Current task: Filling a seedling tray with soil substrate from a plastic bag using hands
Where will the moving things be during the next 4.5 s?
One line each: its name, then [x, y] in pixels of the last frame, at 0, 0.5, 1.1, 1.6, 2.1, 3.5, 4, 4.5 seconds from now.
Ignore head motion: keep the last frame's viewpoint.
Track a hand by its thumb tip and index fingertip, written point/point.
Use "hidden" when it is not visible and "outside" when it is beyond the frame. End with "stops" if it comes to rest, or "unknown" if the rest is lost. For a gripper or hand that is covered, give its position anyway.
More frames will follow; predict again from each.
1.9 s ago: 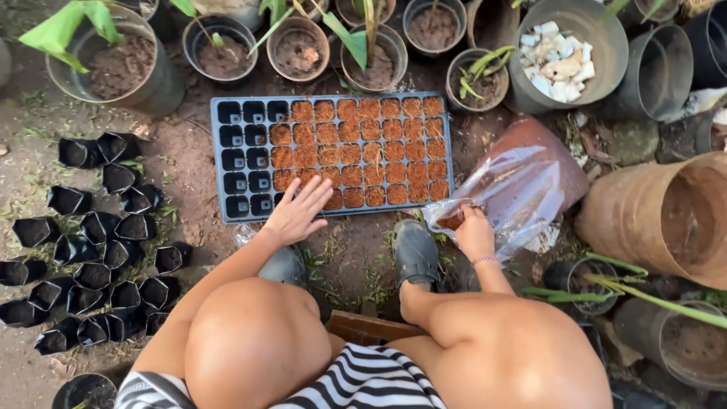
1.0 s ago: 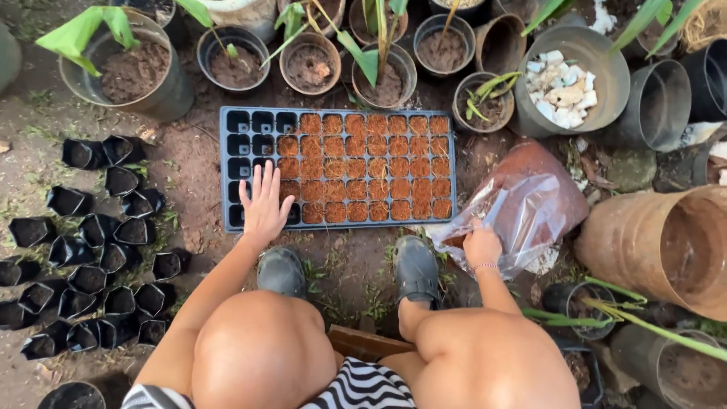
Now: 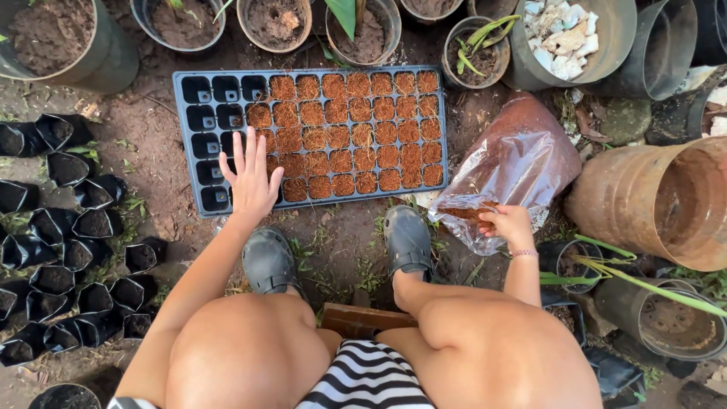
handful of brown soil substrate: [486, 216] [501, 214] [520, 192] [397, 131] [281, 98] [251, 87] hidden hidden
left hand: [282, 165]/[262, 137] [284, 168]/[265, 137] [273, 168]/[251, 138] [248, 158]/[220, 132] [232, 116]/[216, 87] [243, 95]/[237, 88] [250, 102]/[249, 88] [268, 113]/[262, 94]
right hand: [480, 216]/[483, 213] [494, 216]/[497, 211] [515, 198]/[516, 192] [395, 139]/[391, 125] [287, 107]/[284, 99] [267, 91]/[265, 82] [287, 111]/[275, 107] [283, 132]/[278, 134]

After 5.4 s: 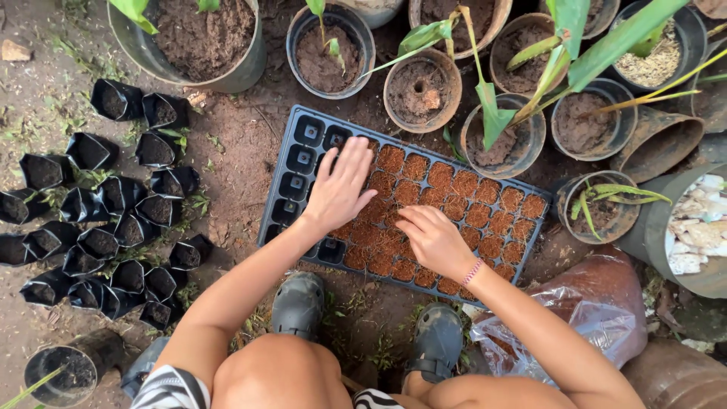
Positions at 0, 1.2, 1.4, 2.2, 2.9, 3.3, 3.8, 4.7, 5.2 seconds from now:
clear plastic bag of soil substrate: [582, 312] [582, 312] [582, 312] [573, 313] [574, 320] [568, 321] stops
handful of brown soil substrate: hidden hidden hidden hidden hidden [515, 344] [565, 371] [376, 197] [368, 141]
left hand: [377, 191]/[370, 152] [424, 268]/[437, 235] [425, 289]/[446, 263] [417, 295]/[439, 272] [416, 296]/[439, 273] [426, 304]/[453, 285] [415, 273]/[420, 236] [313, 188]/[315, 172] [313, 188]/[314, 170]
right hand: [411, 232]/[399, 225] [568, 329]/[557, 323] [534, 361]/[519, 355] [491, 320]/[494, 323] [511, 333]/[514, 330] [518, 344]/[523, 336] [564, 373]/[570, 358] [371, 196]/[381, 181] [371, 146]/[373, 135]

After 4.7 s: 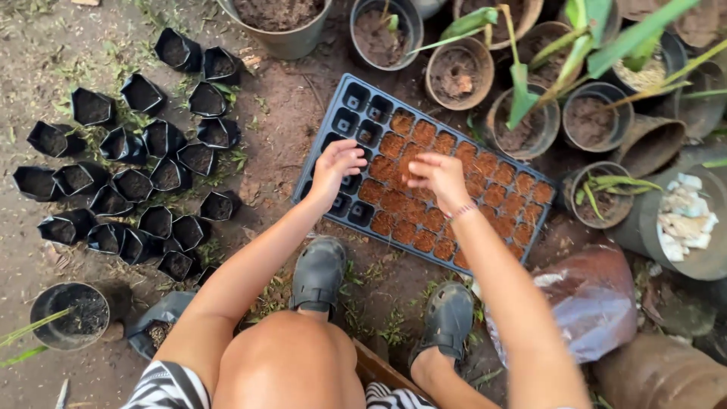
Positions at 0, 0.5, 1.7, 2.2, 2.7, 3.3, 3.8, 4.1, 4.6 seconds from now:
handful of brown soil substrate: [410, 168] [404, 122] hidden hidden hidden hidden hidden hidden hidden
left hand: [353, 156]/[354, 143] [355, 154]/[356, 139] [345, 163]/[340, 135] stops
right hand: [408, 166]/[415, 156] [406, 127]/[408, 118] [375, 139]/[395, 118] [378, 140]/[389, 121] [373, 158]/[388, 138] [369, 164]/[379, 145] [369, 151]/[391, 128] [369, 140]/[391, 118] [427, 169]/[438, 149]

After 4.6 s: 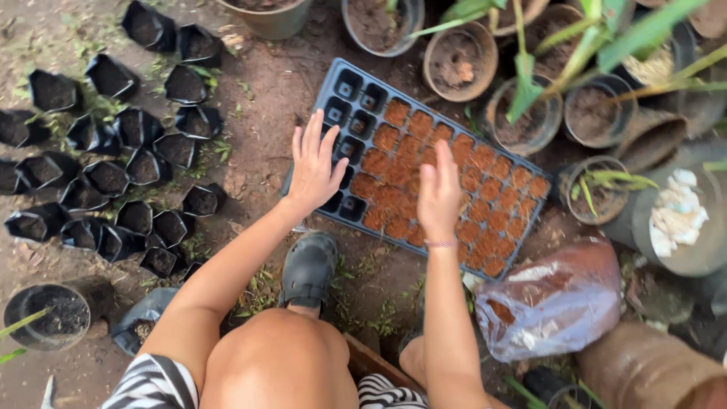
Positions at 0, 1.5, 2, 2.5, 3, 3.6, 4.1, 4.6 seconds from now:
left hand: [347, 158]/[338, 128] [460, 258]/[471, 231] [455, 251]/[470, 225] [419, 191]/[424, 163] [346, 143]/[332, 115] [344, 131]/[336, 103] [346, 136]/[341, 107] [345, 141]/[342, 114]
right hand: [428, 166]/[440, 143] [483, 288]/[481, 292] [506, 303]/[510, 302] [541, 312]/[545, 309] [439, 163]/[443, 156] [411, 122]/[412, 108] [380, 136]/[392, 108] [364, 135]/[386, 105]

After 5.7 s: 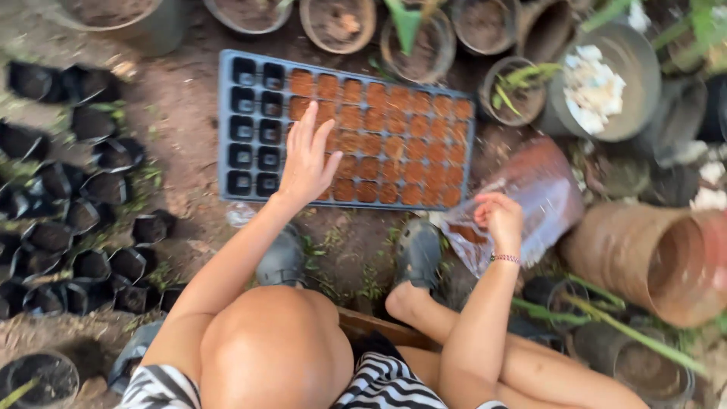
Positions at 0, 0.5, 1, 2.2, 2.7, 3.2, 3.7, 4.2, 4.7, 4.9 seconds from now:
clear plastic bag of soil substrate: [525, 204] [524, 204] [526, 206] [509, 210] [509, 210] [509, 210] [509, 210] [509, 210] [531, 206] [533, 206]
left hand: [339, 152]/[331, 122] [369, 163]/[371, 136] [362, 162]/[361, 136] [257, 131]/[229, 116] [260, 130]/[232, 114] [259, 129]/[230, 113] [261, 132]/[233, 115] [290, 138]/[262, 114] [358, 166]/[356, 137] [352, 168]/[353, 139]
right hand: [488, 206]/[478, 198] [449, 221]/[461, 225] [466, 223]/[471, 221] [316, 116]/[314, 109] [301, 117]/[299, 98] [278, 138]/[286, 109] [279, 135]/[294, 102] [431, 163]/[433, 151] [473, 227]/[471, 224] [451, 219]/[476, 212]

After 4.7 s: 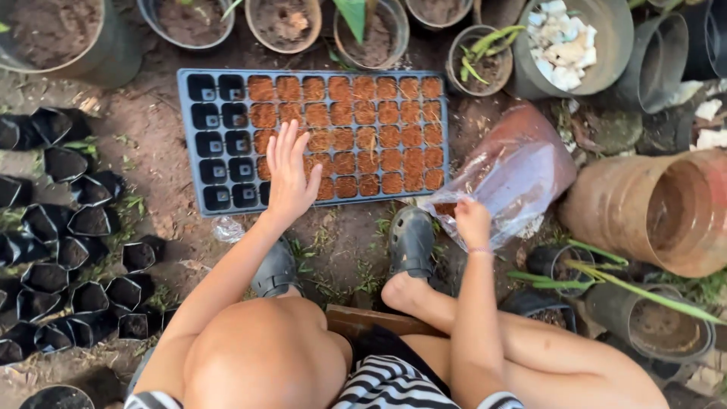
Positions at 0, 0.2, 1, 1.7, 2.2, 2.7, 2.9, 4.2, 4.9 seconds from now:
handful of brown soil substrate: hidden hidden [453, 215] [462, 220] [304, 181] [284, 194] [273, 190] hidden hidden
left hand: [320, 164]/[309, 135] [315, 167]/[306, 138] [308, 167]/[298, 138] [228, 155]/[187, 134] [218, 157]/[181, 144] [220, 153]/[183, 142] [214, 153]/[184, 141] [223, 153]/[190, 142] [301, 192]/[281, 161]
right hand: [457, 206]/[457, 204] [434, 201]/[460, 191] [451, 205]/[452, 201] [459, 211]/[462, 207] [294, 173]/[296, 165] [287, 182]/[284, 180] [275, 180]/[282, 177] [259, 216]/[256, 185] [429, 195]/[415, 181]

